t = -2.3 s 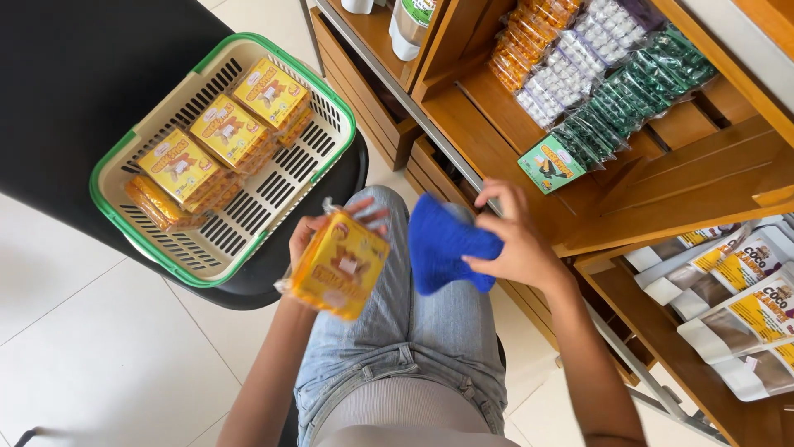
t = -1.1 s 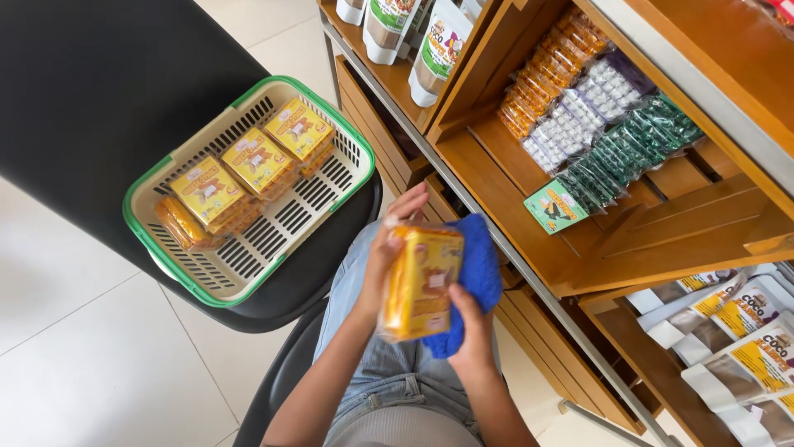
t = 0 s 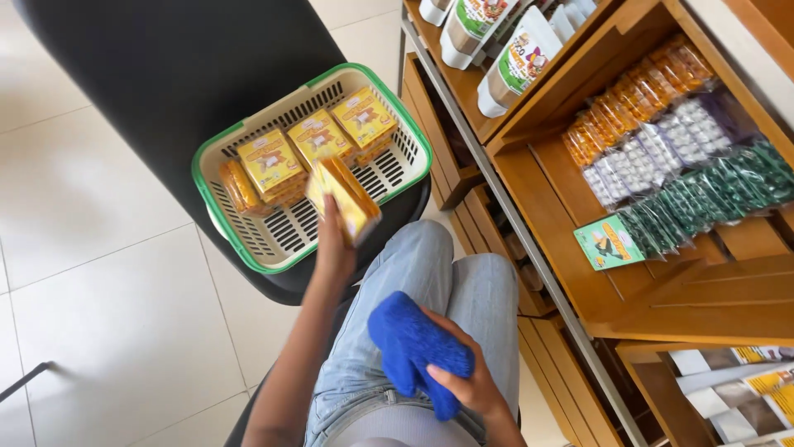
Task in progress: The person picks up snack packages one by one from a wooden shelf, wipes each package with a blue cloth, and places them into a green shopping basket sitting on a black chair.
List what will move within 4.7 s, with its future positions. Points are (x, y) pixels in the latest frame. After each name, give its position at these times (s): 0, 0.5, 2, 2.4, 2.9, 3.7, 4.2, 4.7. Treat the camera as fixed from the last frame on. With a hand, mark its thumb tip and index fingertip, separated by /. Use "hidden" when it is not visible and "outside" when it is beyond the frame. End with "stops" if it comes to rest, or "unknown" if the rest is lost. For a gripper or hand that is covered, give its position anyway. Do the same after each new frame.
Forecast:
blue cloth: (416, 348) (487, 328) (524, 343) (550, 355) (548, 341) (649, 253) (618, 280) (596, 302)
yellow snack package: (342, 199) (341, 121) (357, 116) stops
yellow snack package: hidden hidden hidden hidden hidden (583, 275) (532, 254) (506, 292)
left hand: (327, 198)/(336, 186) (340, 127)/(321, 126) (583, 202)/(555, 202) (642, 116)/(627, 93) (606, 106)/(589, 101) (556, 330)/(545, 235) (467, 231)/(511, 220) (514, 318)/(497, 289)
right hand: (432, 368)/(428, 311) (500, 340)/(508, 302) (535, 354)/(545, 322) (563, 363)/(571, 340) (570, 354)/(564, 335) (660, 333)/(623, 262) (579, 307)/(633, 284) (500, 339)/(590, 308)

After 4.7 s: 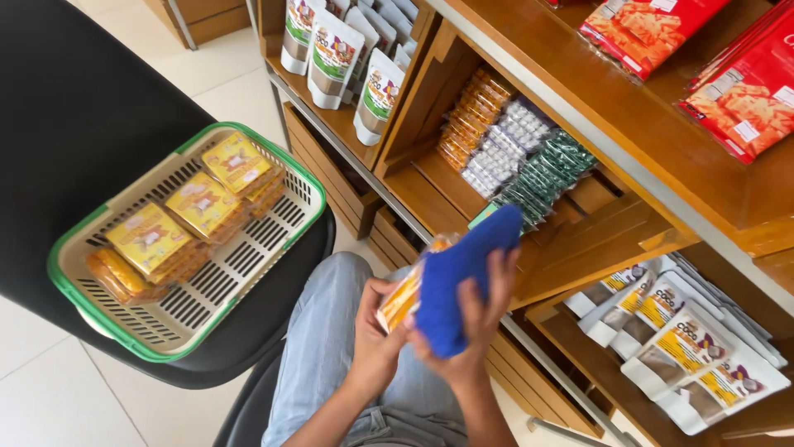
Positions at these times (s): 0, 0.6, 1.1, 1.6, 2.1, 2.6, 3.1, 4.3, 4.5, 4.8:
blue cloth: (462, 279) (476, 273) (466, 308) (434, 237) (334, 291) (405, 336) (393, 342) (476, 319) (539, 264) (494, 278)
yellow snack package: (409, 292) (401, 308) (373, 297) (353, 280) (249, 261) (200, 209) (210, 214) stops
yellow snack package: hidden hidden hidden hidden hidden hidden hidden (487, 144) (473, 232) (456, 271)
left hand: (415, 312)/(399, 291) (396, 303)/(391, 287) (345, 309)/(351, 267) (350, 279)/(375, 237) (273, 273)/(295, 231) (192, 205)/(204, 202) (194, 211)/(161, 206) (462, 147)/(454, 125) (437, 203)/(443, 185) (444, 252)/(449, 218)
right hand: (401, 333)/(452, 285) (475, 322)/(499, 259) (450, 328)/(434, 297) (427, 275)/(425, 261) (328, 341)/(314, 307) (411, 349)/(401, 327) (398, 358)/(390, 330) (503, 329)/(493, 313) (567, 296)/(545, 262) (499, 330)/(496, 275)

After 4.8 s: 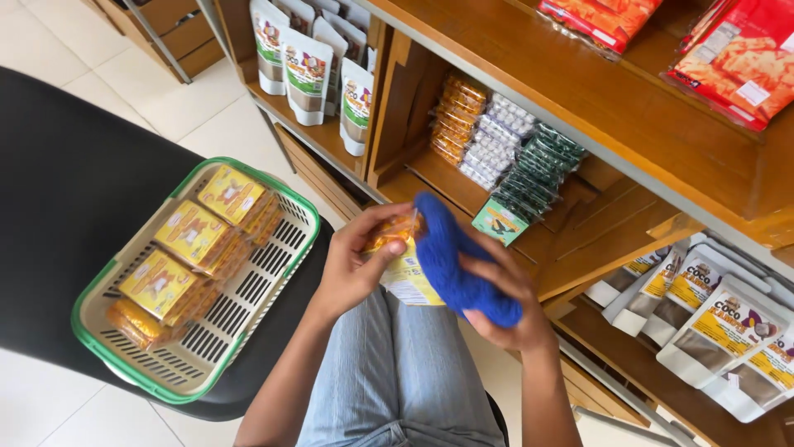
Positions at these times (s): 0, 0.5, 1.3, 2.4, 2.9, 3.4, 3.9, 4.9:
blue cloth: (459, 263) (465, 318) (387, 290) (342, 382) (418, 319) (440, 330) (483, 344) (398, 318)
yellow snack package: (407, 263) (410, 318) (288, 372) (188, 297) (173, 271) (142, 299) stops
left hand: (405, 244)/(407, 209) (386, 257)/(416, 240) (282, 357)/(295, 282) (193, 295)/(167, 298) (177, 273)/(128, 292) (409, 187)/(412, 170) (471, 135)/(469, 134) (335, 306)/(371, 275)
right hand: (470, 314)/(461, 260) (463, 395)/(461, 338) (377, 318)/(368, 248) (370, 374)/(363, 335) (444, 326)/(443, 302) (463, 341)/(462, 310) (506, 356)/(505, 335) (400, 388)/(396, 305)

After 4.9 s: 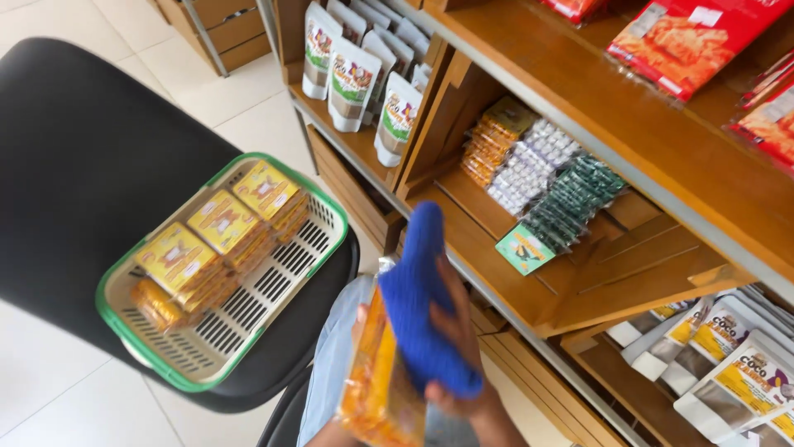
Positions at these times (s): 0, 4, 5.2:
blue cloth: (426, 304) (408, 352) hidden
yellow snack package: (376, 370) (129, 281) hidden
left hand: (358, 291)/(394, 267) (146, 256)/(122, 275) (481, 157)/(481, 143)
right hand: (420, 370)/(425, 292) (426, 358)/(421, 320) unknown

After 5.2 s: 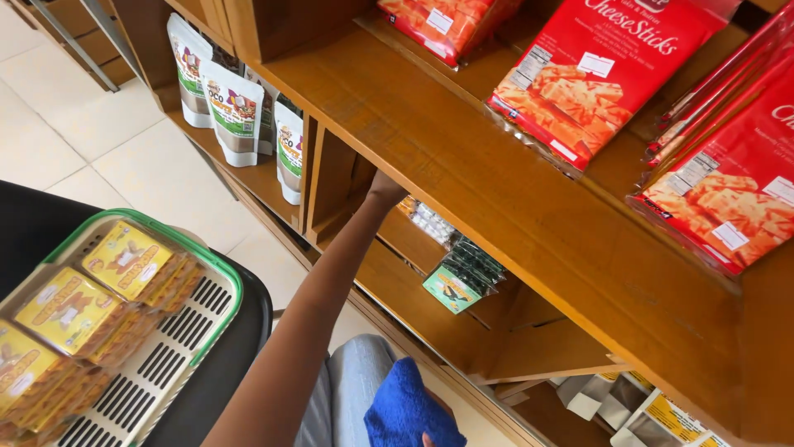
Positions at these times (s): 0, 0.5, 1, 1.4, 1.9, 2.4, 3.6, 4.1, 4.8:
blue cloth: hidden (458, 356) (427, 366) (394, 423) (452, 423) (319, 419) (359, 389) (419, 385) (427, 379)
yellow snack package: hidden (387, 264) (334, 438) outside outside outside outside outside outside
left hand: (419, 181)/(419, 163) (391, 280)/(384, 245) (361, 424)/(351, 372) (289, 432)/(270, 375) outside/(251, 396) outside/(207, 390) (6, 357)/outside (316, 270)/(309, 254) (395, 191)/(401, 179)

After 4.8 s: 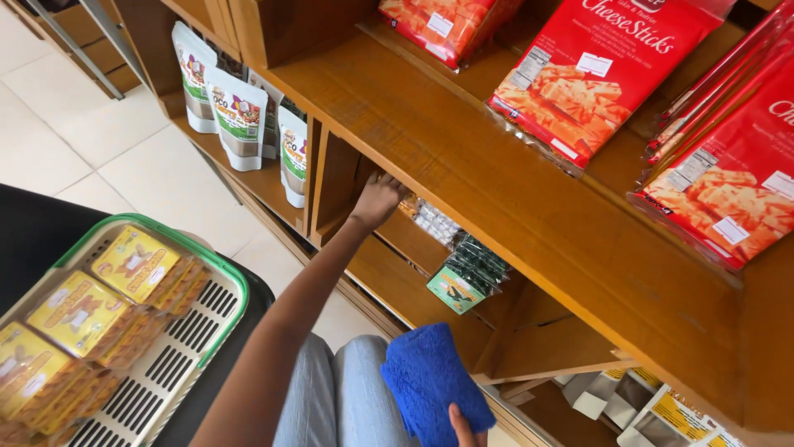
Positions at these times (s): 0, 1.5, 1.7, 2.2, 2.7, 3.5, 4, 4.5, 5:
blue cloth: (434, 385) outside (326, 413) (418, 371) outside outside (323, 435) (327, 418) (333, 415)
yellow snack package: hidden outside outside outside outside (168, 333) (104, 268) stops
left hand: (399, 199)/(404, 186) (202, 445)/(218, 416) outside/(184, 428) outside/(233, 360) outside/(221, 397) (96, 341)/(155, 288) (135, 240)/(78, 244) (234, 282)/(221, 281) (221, 289)/(221, 293)
right hand: (467, 397)/(461, 375) outside outside/(345, 402) (393, 444)/(427, 396) outside outside outside/(313, 441) (361, 446)/(318, 419) (357, 442)/(324, 413)

